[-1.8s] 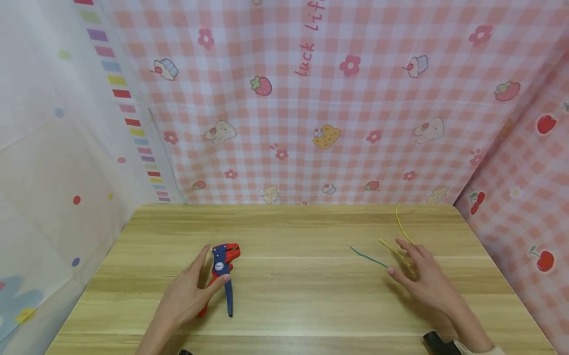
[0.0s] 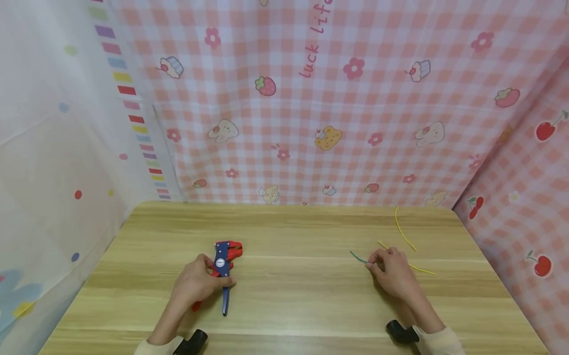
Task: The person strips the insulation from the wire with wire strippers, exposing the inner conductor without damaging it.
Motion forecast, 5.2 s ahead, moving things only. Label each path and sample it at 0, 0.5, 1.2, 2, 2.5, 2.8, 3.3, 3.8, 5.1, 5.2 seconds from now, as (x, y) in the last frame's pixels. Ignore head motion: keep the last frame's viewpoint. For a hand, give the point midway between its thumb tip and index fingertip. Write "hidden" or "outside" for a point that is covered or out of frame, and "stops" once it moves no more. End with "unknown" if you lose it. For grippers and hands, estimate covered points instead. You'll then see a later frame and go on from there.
red and blue wire stripper: (220, 264) (220, 262) (231, 264) (242, 259) (249, 263) (251, 265) (257, 264) (263, 266) (276, 266) (276, 267)
green wire: (370, 264) (370, 264) (365, 260) (356, 260) (350, 262) (347, 261) (339, 257) (331, 254) (322, 250) (323, 250)
left hand: (225, 270) (227, 273) (236, 271) (252, 261) (263, 265) (267, 271) (272, 268) (279, 267) (290, 273) (291, 274)
right hand: (363, 262) (364, 262) (360, 257) (351, 257) (344, 259) (341, 259) (333, 254) (325, 252) (318, 247) (318, 248)

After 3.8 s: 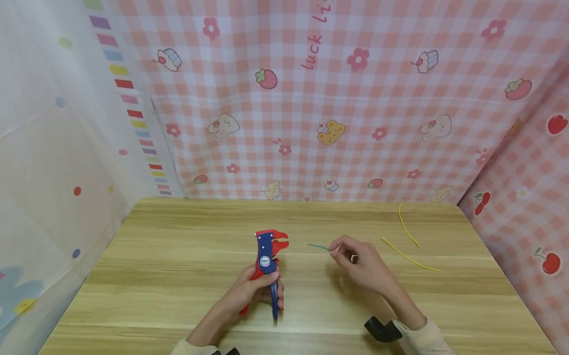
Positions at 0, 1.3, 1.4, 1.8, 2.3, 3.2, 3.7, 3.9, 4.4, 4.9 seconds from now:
red and blue wire stripper: (265, 263) (278, 264) (278, 264) (278, 266) (279, 267) (277, 269) (279, 269) (281, 270) stops
left hand: (281, 264) (292, 271) (293, 272) (293, 273) (294, 275) (296, 281) (298, 281) (299, 282) (302, 286) (301, 288)

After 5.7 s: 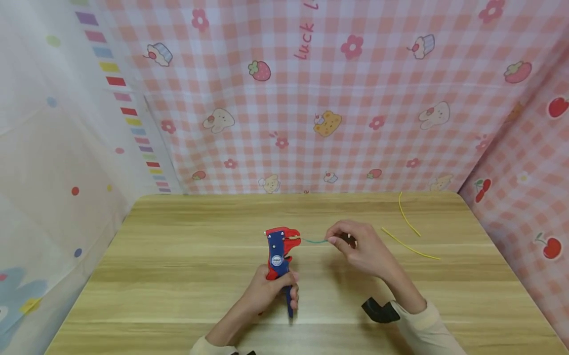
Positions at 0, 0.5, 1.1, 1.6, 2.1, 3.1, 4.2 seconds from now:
red and blue wire stripper: (276, 262) (271, 259) (265, 258) stops
green wire: (327, 241) (329, 238) (335, 238) (341, 240) (351, 240) (370, 251) (379, 255)
left hand: (295, 272) (290, 267) (284, 265) (282, 270) stops
right hand: (324, 238) (325, 237) (331, 236) (336, 238) (345, 239) (365, 248) (375, 243)

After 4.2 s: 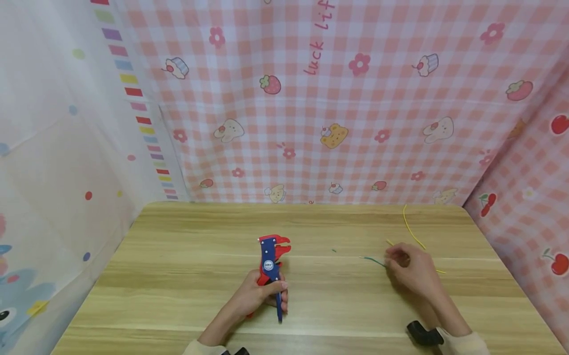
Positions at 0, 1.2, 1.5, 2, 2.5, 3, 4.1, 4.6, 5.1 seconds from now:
red and blue wire stripper: (269, 267) (268, 267) (268, 267) (268, 268) (269, 267) (268, 268) (276, 273) (279, 275) (281, 276)
yellow wire: (391, 244) (404, 254) (403, 255) (401, 252) (397, 251) (387, 256) (367, 258) (359, 259) (351, 257)
left hand: (286, 279) (286, 278) (286, 278) (286, 278) (286, 278) (286, 277) (294, 282) (297, 286) (300, 287)
right hand: (380, 253) (395, 250) (396, 251) (390, 246) (383, 245) (371, 248) (353, 253) (344, 254) (336, 253)

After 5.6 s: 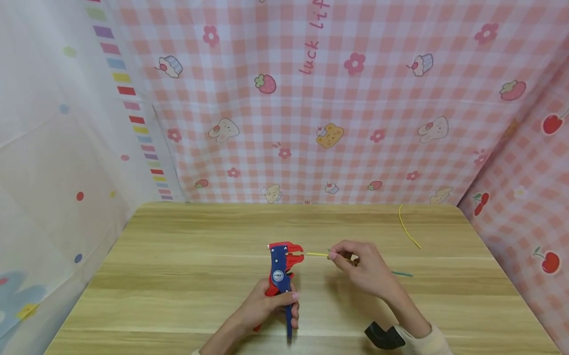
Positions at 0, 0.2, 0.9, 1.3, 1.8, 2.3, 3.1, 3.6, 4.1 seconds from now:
left hand: (297, 288) (298, 289) (301, 292) (302, 293) (301, 294) (301, 294) (298, 299) stops

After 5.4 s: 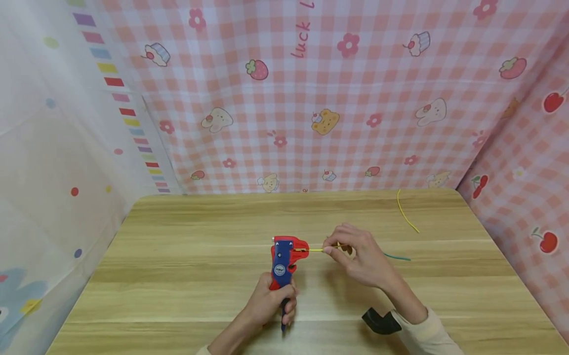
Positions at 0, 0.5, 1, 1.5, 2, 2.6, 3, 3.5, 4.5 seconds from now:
red and blue wire stripper: (279, 272) (270, 265) (264, 260) (256, 257) (250, 254) (243, 251) stops
yellow wire: (327, 249) (345, 238) (353, 234) (362, 230) (369, 230) (375, 233) (379, 239) (381, 241) (385, 247)
left hand: (295, 285) (288, 276) (284, 267) (276, 263) (270, 260) (264, 258) stops
right hand: (321, 247) (334, 238) (339, 232) (348, 226) (356, 226) (364, 228) (368, 233) (372, 237) (389, 216)

